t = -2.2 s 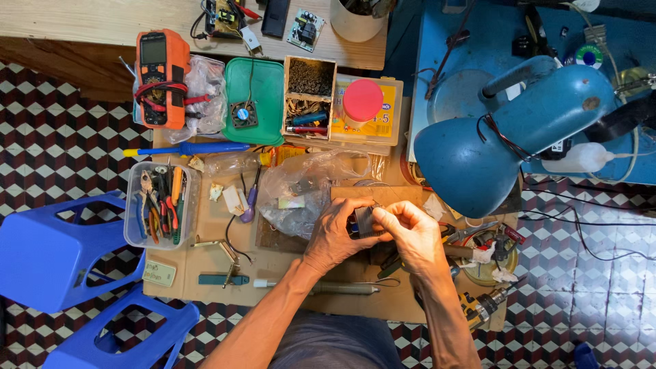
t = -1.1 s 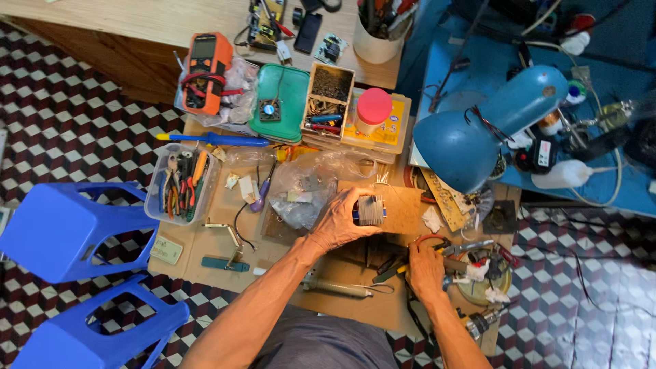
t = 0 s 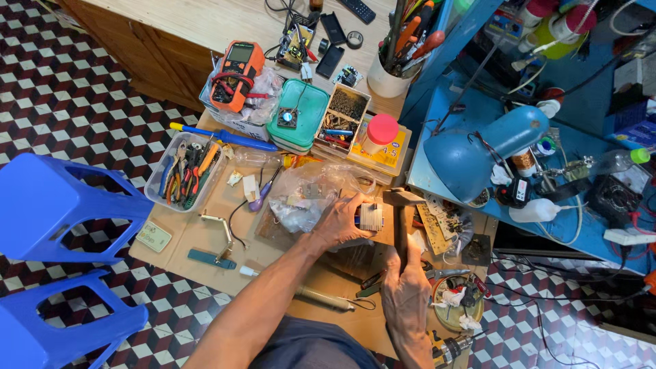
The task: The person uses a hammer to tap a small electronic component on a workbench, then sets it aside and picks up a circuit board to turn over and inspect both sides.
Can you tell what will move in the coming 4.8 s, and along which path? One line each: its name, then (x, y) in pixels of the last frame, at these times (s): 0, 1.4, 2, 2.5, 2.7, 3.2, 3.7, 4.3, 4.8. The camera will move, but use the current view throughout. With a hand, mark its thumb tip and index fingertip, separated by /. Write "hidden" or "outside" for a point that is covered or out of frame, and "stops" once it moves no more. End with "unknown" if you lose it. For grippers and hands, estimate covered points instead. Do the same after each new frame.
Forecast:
small laminated transformer: (370, 216) (370, 213) (375, 209) (388, 207) (388, 207) (374, 209) (379, 218) (386, 220) (374, 222)
wooden-handled hammer: (400, 228) (395, 230) (408, 259) (407, 296) (398, 284) stops
left hand: (374, 234)/(369, 202) (376, 232)/(373, 200) (378, 230)/(376, 197) (370, 246)/(360, 204) (302, 233)/(300, 224) (306, 232)/(304, 232) (348, 243)/(342, 205) (384, 217)/(384, 211) (374, 218)/(371, 212)
right hand: (394, 250)/(404, 234) (389, 249)/(397, 240) (399, 275)/(408, 267) (406, 314)/(420, 308) (398, 297)/(410, 289) (360, 212)/(392, 212) (406, 212)/(412, 226) (420, 260)/(403, 256) (411, 242)/(405, 239)

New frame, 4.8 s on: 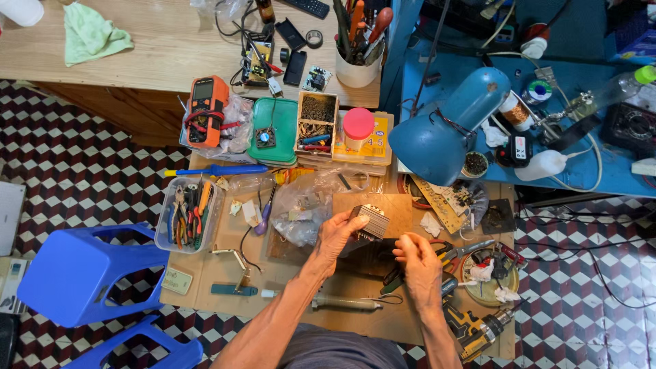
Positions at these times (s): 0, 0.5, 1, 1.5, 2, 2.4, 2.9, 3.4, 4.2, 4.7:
small laminated transformer: (370, 221) (355, 209) (357, 223) (364, 223) (364, 223) (356, 211) (359, 216) (355, 217) (345, 209) (359, 215)
clear plastic bag: (304, 208) (304, 208) (304, 208) (304, 208) (304, 208) (304, 208) (319, 217) (327, 220) (314, 208) (314, 208)
left hand: (364, 220)/(363, 213) (365, 221)/(351, 195) (346, 234)/(328, 197) (293, 264)/(277, 247) (309, 229)/(304, 217) (305, 225)/(299, 213) (312, 223)/(308, 206) (308, 212)/(307, 206) (319, 207)/(325, 207) (341, 200)/(340, 198)
right hand: (407, 236)/(403, 232) (396, 218)/(396, 213) (347, 188)/(347, 190) (343, 188)/(339, 189) (384, 199)/(388, 189) (354, 212)/(358, 187) (361, 232)/(355, 185) (361, 233)/(356, 186) (366, 211)/(378, 185) (369, 214)/(362, 191)

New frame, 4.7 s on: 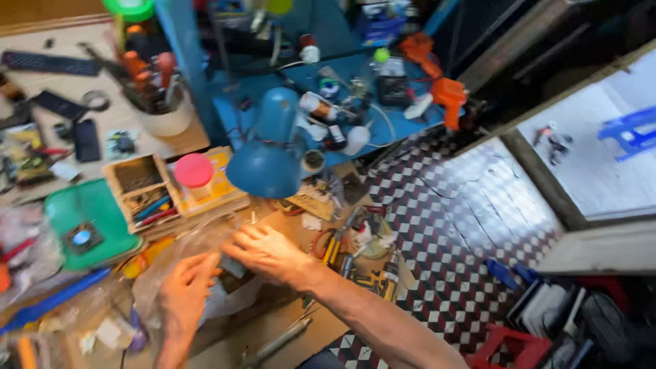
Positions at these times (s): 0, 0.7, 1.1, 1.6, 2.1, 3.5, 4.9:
small laminated transformer: (234, 269) (242, 272) (275, 302) (289, 307) (260, 320) (270, 327) (229, 348)
clear plastic bag: (195, 277) (185, 274) (189, 289) (188, 299) (208, 303) (203, 309) (197, 293)
left hand: (209, 263)/(209, 261) (214, 301)/(213, 289) (213, 306)/(216, 288) (195, 322)/(188, 310) (161, 315)/(153, 310) outside/(172, 366) (178, 325)/(132, 303)
right hand: (243, 261)/(222, 245) (258, 275)/(252, 259) (287, 323)/(285, 292) (302, 318)/(298, 296) (267, 332)/(265, 294) (272, 344)/(276, 312) (236, 366)/(236, 316)

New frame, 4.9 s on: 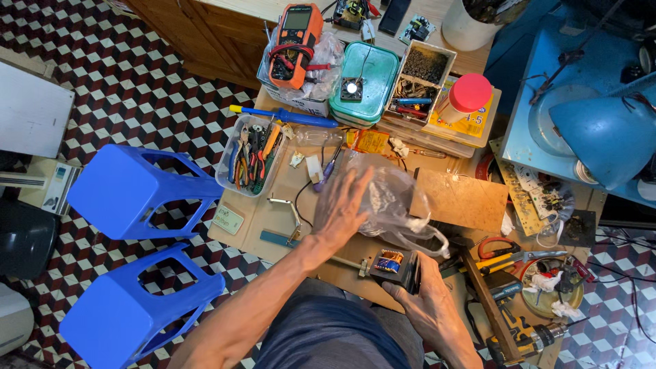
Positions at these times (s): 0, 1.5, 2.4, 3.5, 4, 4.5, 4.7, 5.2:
small laminated transformer: (395, 269) (414, 278) (376, 286) (386, 217) (383, 209) (360, 206) (347, 201) (347, 202)
clear plastic bag: (387, 203) (377, 223) (343, 260) (368, 217) (359, 193) (372, 198) (364, 197) (345, 204)
left hand: (366, 214)/(363, 173) (360, 229)/(356, 223) (332, 274)/(343, 240) (342, 199)/(344, 174) (331, 178)/(329, 160) (340, 190)/(336, 173) (330, 198)/(325, 183) (320, 223)/(314, 221)
right hand: (388, 286)/(412, 252) (405, 292)/(418, 270) (371, 299)/(379, 277) (372, 225)/(388, 206) (377, 224)/(401, 203) (352, 208)/(367, 203) (340, 207)/(351, 195) (346, 213)/(352, 204)

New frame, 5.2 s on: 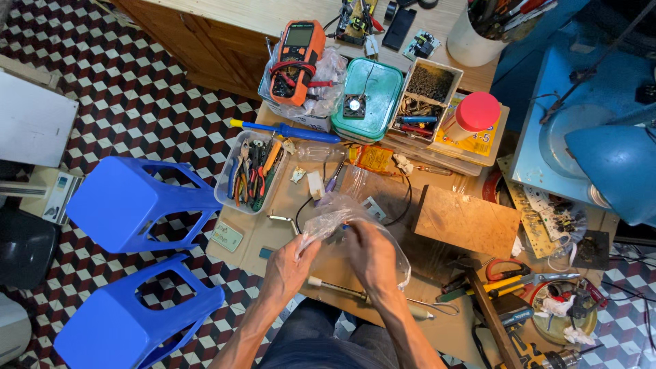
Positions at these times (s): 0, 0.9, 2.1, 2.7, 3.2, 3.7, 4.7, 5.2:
clear plastic bag: (343, 225) (343, 233) (371, 230) (358, 199) (378, 234) (326, 311) (251, 276) (299, 252)
bent metal bracket: (288, 221) (288, 221) (288, 221) (288, 221) (288, 221) (288, 221) (309, 238) (365, 250)
left hand: (318, 245)/(312, 242) (333, 213)/(339, 209) (360, 211)/(360, 212) (369, 202)/(368, 206) (372, 269)/(343, 230) (335, 279)/(331, 257) (246, 279)/(240, 250) (277, 242)/(281, 223)
right hand: (344, 235)/(350, 226) (369, 235)/(373, 228) (392, 219)/(385, 212) (368, 231)/(390, 196) (398, 236)/(389, 229) (331, 303)/(312, 287) (309, 252)/(320, 240) (370, 259)/(367, 257)

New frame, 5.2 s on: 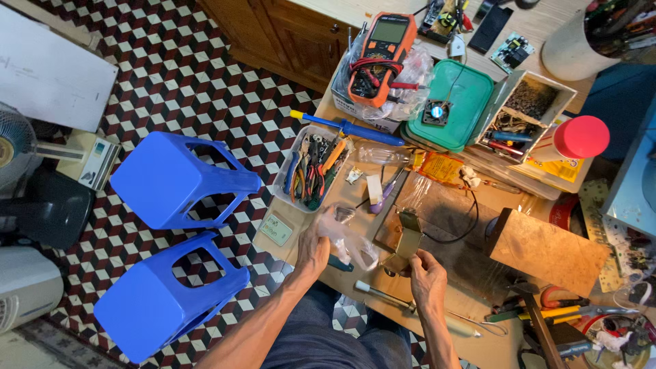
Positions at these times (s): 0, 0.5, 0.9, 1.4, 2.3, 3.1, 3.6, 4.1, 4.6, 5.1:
clear plastic bag: (346, 241) (328, 189) (382, 194) stops
large circuit board: (613, 241) (613, 241) (613, 241) (613, 241) (647, 256) outside (556, 243) (594, 262) (563, 246) (591, 248)
bent metal bracket: (406, 243) (377, 223) (383, 217) stops
left hand: (323, 228)/(328, 208) (338, 174)/(328, 179) (379, 156)/(366, 129) (550, 263)/(572, 292) (456, 281)/(446, 270) (478, 290)/(466, 278) (516, 286)/(504, 271) (538, 242)/(534, 229) (536, 202)/(530, 185) (562, 208)/(565, 187)
right hand: (413, 254)/(408, 251) (388, 234)/(381, 230) (430, 241)/(425, 250) (592, 307)/(600, 295) (616, 252)/outside (631, 282)/outside (562, 289)/(595, 245) (646, 326)/(637, 307) outside outside

